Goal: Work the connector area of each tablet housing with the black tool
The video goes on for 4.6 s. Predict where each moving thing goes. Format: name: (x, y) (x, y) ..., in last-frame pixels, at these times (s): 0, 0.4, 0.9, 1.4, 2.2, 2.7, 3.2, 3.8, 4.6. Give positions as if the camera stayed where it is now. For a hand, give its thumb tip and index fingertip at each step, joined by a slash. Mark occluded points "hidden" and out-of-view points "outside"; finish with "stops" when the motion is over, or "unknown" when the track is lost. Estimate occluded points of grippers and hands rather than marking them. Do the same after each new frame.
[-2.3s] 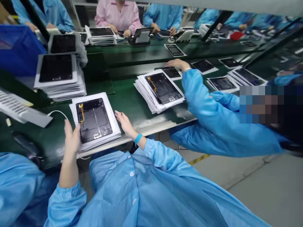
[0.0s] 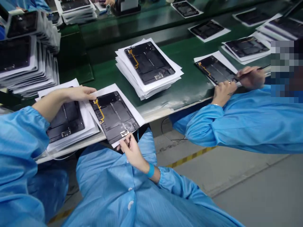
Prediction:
black tablet housing on white sheet: (114, 117) (112, 108) stops
black tablet housing on white sheet: (150, 62) (150, 62) (152, 62) (142, 68) (142, 68) (142, 68) (142, 68) (142, 68) hidden
tall stack of tablet housings and sheets: (148, 71) (148, 71) (151, 69) (141, 74) stops
short stack of tablet housings and sheets: (66, 120) (66, 120) (66, 120) (66, 120) (66, 116) (51, 119) (79, 118) stops
thin black pointed tool: hidden (160, 115) (152, 97) (142, 117) hidden hidden (141, 110) (135, 114) (129, 120)
left hand: (99, 100)/(96, 99) (121, 72)/(121, 77) (139, 68)/(136, 71) (118, 83)/(116, 74) (45, 122)/(52, 121) unknown
right hand: (118, 139)/(127, 143) (157, 106)/(154, 113) (157, 83)/(153, 85) (137, 106)/(138, 110) (85, 115)/(92, 115) (71, 116)/(77, 116) (139, 97)/(140, 110) (131, 110)/(132, 117) (124, 119)/(128, 124)

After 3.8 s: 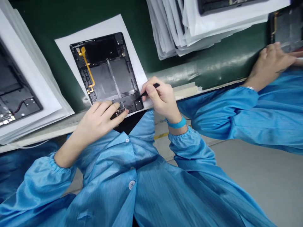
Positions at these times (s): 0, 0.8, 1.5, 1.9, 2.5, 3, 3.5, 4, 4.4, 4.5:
thin black pointed tool: (149, 91) (138, 101) (141, 100) (143, 96) (146, 95) (146, 96) (144, 95) (143, 99) (142, 101) (140, 103)
left hand: (115, 115)/(126, 113) (120, 114)/(127, 115) (120, 115)/(126, 112) (122, 114)/(126, 110) (122, 115)/(128, 109) (124, 114)/(130, 107) (131, 123)/(131, 108) (121, 119)/(129, 107) (118, 117)/(126, 113) (120, 118)/(127, 116)
right hand: (146, 83)/(141, 94) (131, 100)/(133, 106) (138, 98)/(135, 103) (139, 93)/(136, 100) (144, 92)/(139, 99) (142, 93)/(140, 99) (143, 91)/(140, 100) (141, 96)/(136, 101) (139, 100)/(134, 105) (137, 102)/(132, 106)

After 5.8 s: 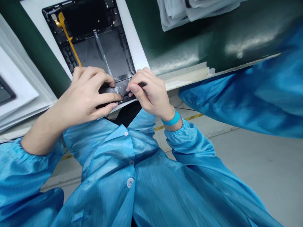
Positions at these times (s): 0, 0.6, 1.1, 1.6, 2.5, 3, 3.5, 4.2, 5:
thin black pointed tool: (134, 90) (134, 89) (134, 89) (133, 90) (135, 81) (146, 71) (145, 76) (145, 77) (143, 78)
left hand: (118, 103)/(118, 101) (117, 103)/(118, 100) (118, 92)/(122, 54) (119, 92)/(119, 44) (111, 107)/(123, 96) (115, 102)/(128, 92) (122, 101)/(126, 92) (124, 100)/(126, 87) (123, 104)/(126, 91)
right hand: (131, 88)/(126, 93) (130, 89)/(127, 93) (129, 88)/(126, 92) (128, 87)/(123, 92) (129, 71)/(127, 84) (147, 59)/(140, 77) (145, 69)/(137, 81) (144, 69)/(138, 81) (142, 72)/(134, 81)

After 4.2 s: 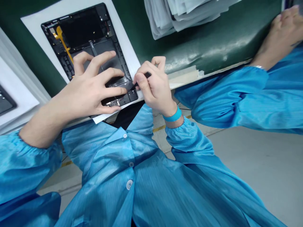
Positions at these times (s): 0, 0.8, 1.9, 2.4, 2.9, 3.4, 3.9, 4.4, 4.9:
black tablet housing on white sheet: (89, 58) (89, 58) (89, 58) (89, 58) (89, 58) (89, 58) (87, 70) (83, 70) (78, 72)
thin black pointed tool: (140, 82) (138, 84) (136, 86) (140, 83) (145, 82) (153, 84) (154, 85) (138, 85) (138, 86)
left hand: (121, 103)/(122, 91) (120, 107)/(123, 96) (120, 103)/(120, 99) (120, 107)/(124, 95) (119, 103)/(128, 93) (83, 127)/(90, 131) (92, 111)/(106, 126) (95, 110)/(109, 125) (96, 110)/(108, 126)
right hand: (138, 76)/(134, 85) (136, 78)/(130, 86) (130, 85)/(127, 89) (138, 80)/(131, 86) (143, 80)/(136, 87) (158, 71)/(145, 89) (163, 71)/(147, 89) (135, 78)/(131, 89) (133, 81)/(131, 90)

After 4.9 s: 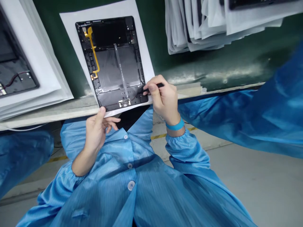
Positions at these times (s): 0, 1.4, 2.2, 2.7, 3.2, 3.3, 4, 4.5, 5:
black tablet housing on white sheet: (113, 64) (104, 146) hidden hidden hidden hidden hidden hidden hidden
thin black pointed tool: (152, 89) (153, 121) hidden hidden (201, 100) (210, 97) outside (279, 31) hidden
left hand: (109, 104)/(115, 122) (78, 125)/(104, 125) outside unknown
right hand: (151, 83)/(144, 92) (134, 124)/(151, 124) (2, 35)/outside (82, 61)/(110, 74) (195, 93)/(175, 105) (204, 89)/(182, 103) outside/(263, 30) outside/(248, 38) (272, 81)/(258, 79)

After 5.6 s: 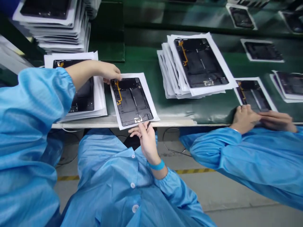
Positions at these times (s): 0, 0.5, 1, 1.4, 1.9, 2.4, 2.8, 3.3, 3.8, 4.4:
thin black pointed tool: hidden (165, 114) (155, 111) (157, 112) (152, 114) stops
left hand: (119, 79)/(118, 82) (137, 121)/(140, 117) (138, 125)/(143, 120) (138, 125)/(142, 120) (135, 125)/(138, 123) (138, 124)/(140, 122) (139, 122)/(139, 120) (138, 123)/(136, 120) (136, 124)/(136, 121) (137, 122)/(138, 120)
right hand: (139, 121)/(142, 128) (167, 107)/(157, 117) (155, 108)/(151, 113) (153, 111)/(151, 115) (149, 112)/(146, 116) (148, 112)/(145, 116) (148, 113)/(147, 117) (148, 113)/(147, 117) (147, 112)/(147, 118) (147, 113)/(144, 117)

